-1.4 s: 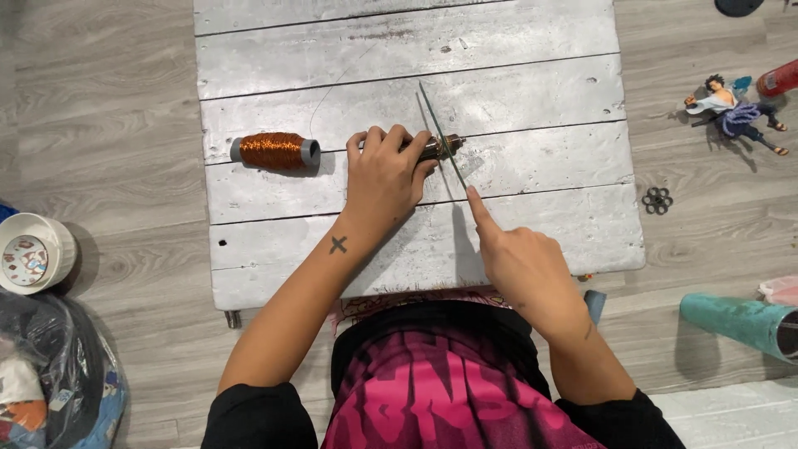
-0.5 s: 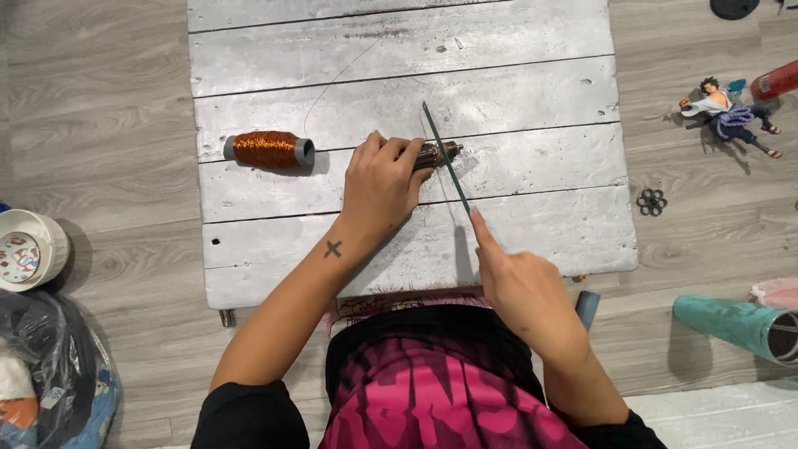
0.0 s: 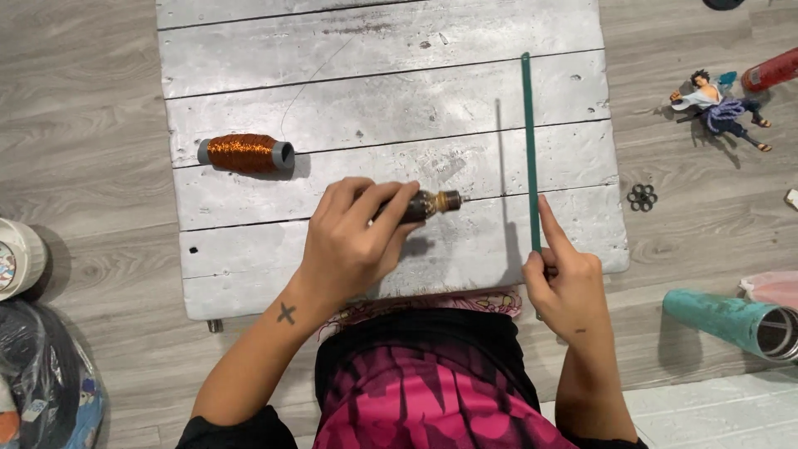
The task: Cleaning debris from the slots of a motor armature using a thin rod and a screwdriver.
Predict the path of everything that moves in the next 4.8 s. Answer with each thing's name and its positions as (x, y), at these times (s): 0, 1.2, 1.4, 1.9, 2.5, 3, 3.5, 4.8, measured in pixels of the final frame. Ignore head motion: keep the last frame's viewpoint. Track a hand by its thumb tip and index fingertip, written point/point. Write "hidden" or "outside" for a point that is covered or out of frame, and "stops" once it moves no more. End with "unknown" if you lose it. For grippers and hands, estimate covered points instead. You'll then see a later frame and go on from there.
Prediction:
dark metal motor armature: (407, 207) (401, 168) (405, 163) (410, 161) stops
thin green hacksaw blade: (531, 162) (481, 144) (448, 136) (435, 151) (440, 175) (440, 177) (423, 106) (435, 153)
left hand: (420, 215)/(415, 183) (417, 182)/(410, 153) (421, 174)/(412, 149) (421, 171)/(413, 147) stops
right hand: (540, 254)/(535, 198) (498, 259)/(489, 203) (471, 250)/(460, 196) (459, 259)/(448, 205) (464, 286)/(456, 232) (464, 285)/(459, 231) (450, 205)/(440, 160) (471, 259)/(455, 207)

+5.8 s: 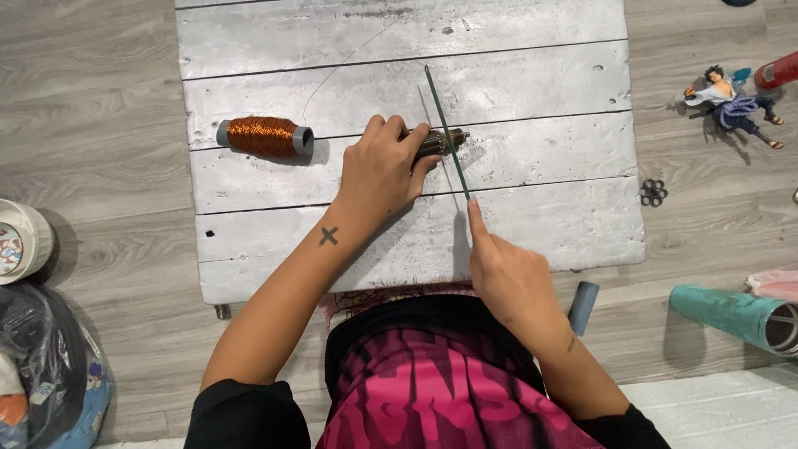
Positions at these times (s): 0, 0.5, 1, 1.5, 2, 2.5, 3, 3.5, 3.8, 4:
thin green hacksaw blade: (450, 142) (457, 165) (442, 93) (451, 114) (458, 155) (444, 95) (441, 82) (458, 147) (446, 97) (447, 105)
right hand: (484, 249)/(469, 197) (491, 267)/(474, 215) (466, 211)/(459, 157) (476, 223)/(469, 169) (484, 260)/(475, 206) (472, 210)/(462, 155) (468, 201)/(458, 148) (491, 253)/(476, 202) (476, 208)/(463, 158) (476, 216)/(465, 163)

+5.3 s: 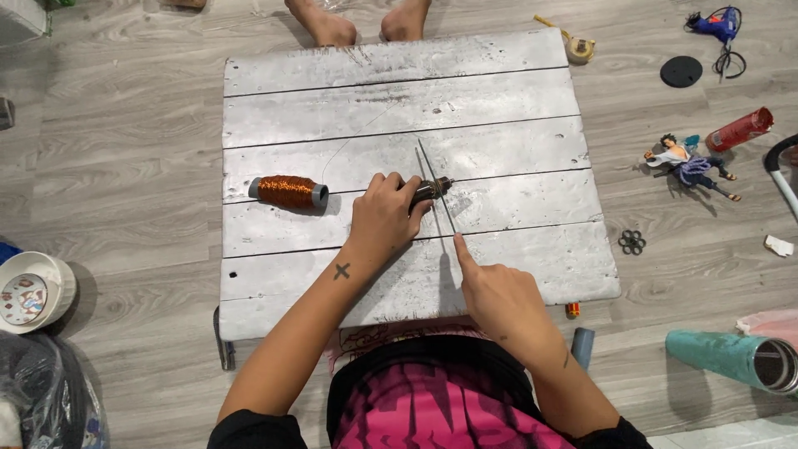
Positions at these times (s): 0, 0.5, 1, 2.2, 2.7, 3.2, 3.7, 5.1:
thin green hacksaw blade: (439, 193) (465, 228) (433, 173) (442, 194) (436, 183) (444, 199) (447, 207) (425, 162)
left hand: (424, 200)/(415, 183) (425, 199)/(416, 180) (428, 203)/(418, 181) (424, 201)/(416, 180) (425, 202)/(415, 180) (425, 202)/(414, 180) (424, 200)/(414, 178) (315, 209)/(314, 174)
right hand: (471, 281)/(463, 232) (510, 320)/(497, 267) (468, 254)/(454, 217) (475, 280)/(463, 238) (470, 263)/(456, 224) (482, 279)/(470, 241) (487, 289)/(472, 245) (467, 236)/(451, 201)

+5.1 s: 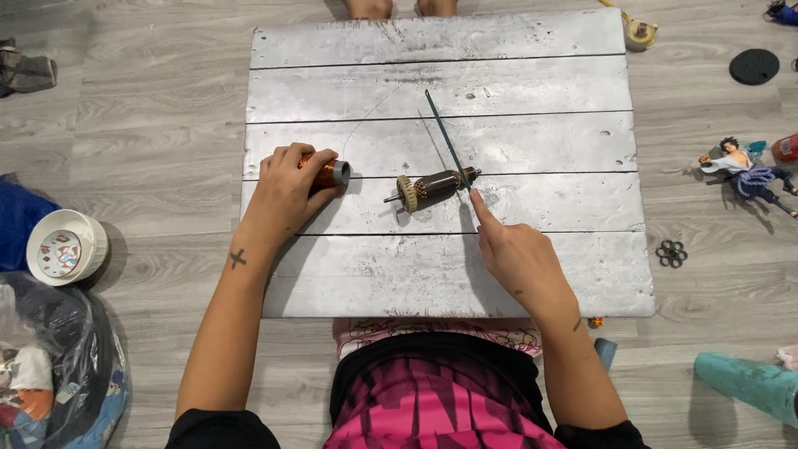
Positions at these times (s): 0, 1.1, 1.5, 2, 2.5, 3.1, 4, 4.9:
dark metal motor armature: (433, 188) (433, 188) (438, 181) (414, 144) (410, 135) (407, 133) (388, 124) (390, 123)
thin green hacksaw blade: (451, 148) (453, 143) (453, 155) (413, 67) (378, 117) (390, 107) (399, 100) (404, 99)
spool of copper wire: (313, 172) (340, 91) (328, 92) stops
left hand: (334, 190)/(334, 153) (367, 116)/(359, 48) (443, 199)/(431, 170) (439, 148)/(415, 136) (428, 139)/(416, 117) (427, 135)/(412, 113) (411, 124)/(405, 126) (414, 125)/(403, 113)
right hand: (488, 231)/(475, 192) (476, 235)/(472, 188) (475, 229)/(472, 184) (481, 116)/(482, 114) (468, 125)/(463, 116) (479, 119)/(477, 115) (490, 113)/(484, 111) (495, 110)/(490, 108)

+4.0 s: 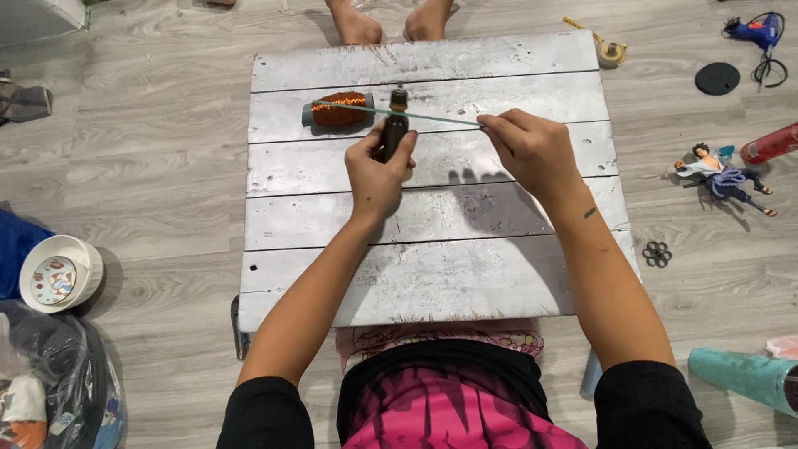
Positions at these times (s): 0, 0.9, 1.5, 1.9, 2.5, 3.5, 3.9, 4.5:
dark metal motor armature: (394, 133) (396, 133) (417, 144) (417, 145) (397, 132) (406, 134) (416, 139) (403, 134)
thin green hacksaw blade: (401, 114) (406, 113) (379, 120) (378, 120) (400, 112) (398, 114) (380, 110) (390, 110)
left hand: (414, 135)/(408, 137) (416, 136)/(405, 126) (430, 145)/(419, 131) (430, 143)/(419, 138) (418, 135)/(408, 129) (428, 140)/(417, 128) (432, 141)/(424, 135) (423, 139)/(417, 137)
right hand: (485, 122)/(480, 120) (490, 120)/(485, 118) (470, 127)/(465, 127) (470, 126)/(465, 125) (485, 118)/(480, 119) (487, 120)/(479, 119) (476, 123)/(471, 123) (478, 122)/(474, 123)

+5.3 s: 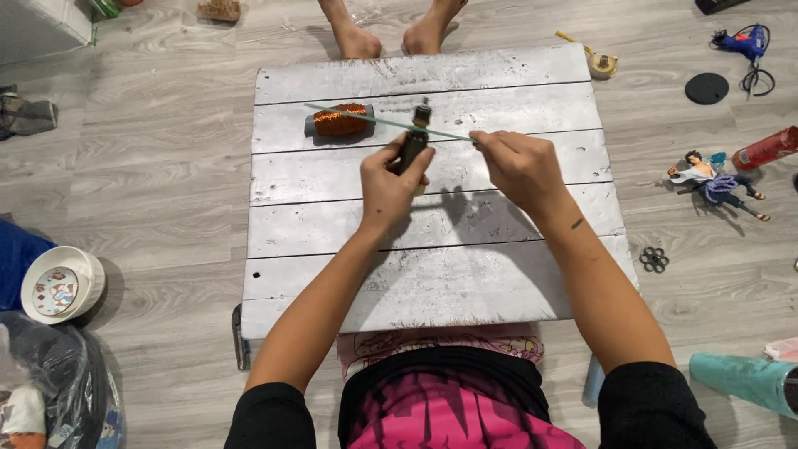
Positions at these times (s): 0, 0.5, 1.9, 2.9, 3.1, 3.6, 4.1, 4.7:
dark metal motor armature: (413, 147) (423, 153) (429, 153) (397, 140) (418, 152) (398, 137) (414, 149) (414, 148)
thin green hacksaw blade: (393, 122) (383, 129) (375, 121) (399, 120) (372, 117) (396, 118) (395, 127) (399, 130)
left hand: (434, 152)/(424, 146) (438, 154)/(430, 155) (444, 157)/(436, 152) (419, 145)/(403, 132) (431, 155)/(420, 147) (423, 145)/(418, 156) (431, 155)/(428, 152) (432, 159)/(432, 155)

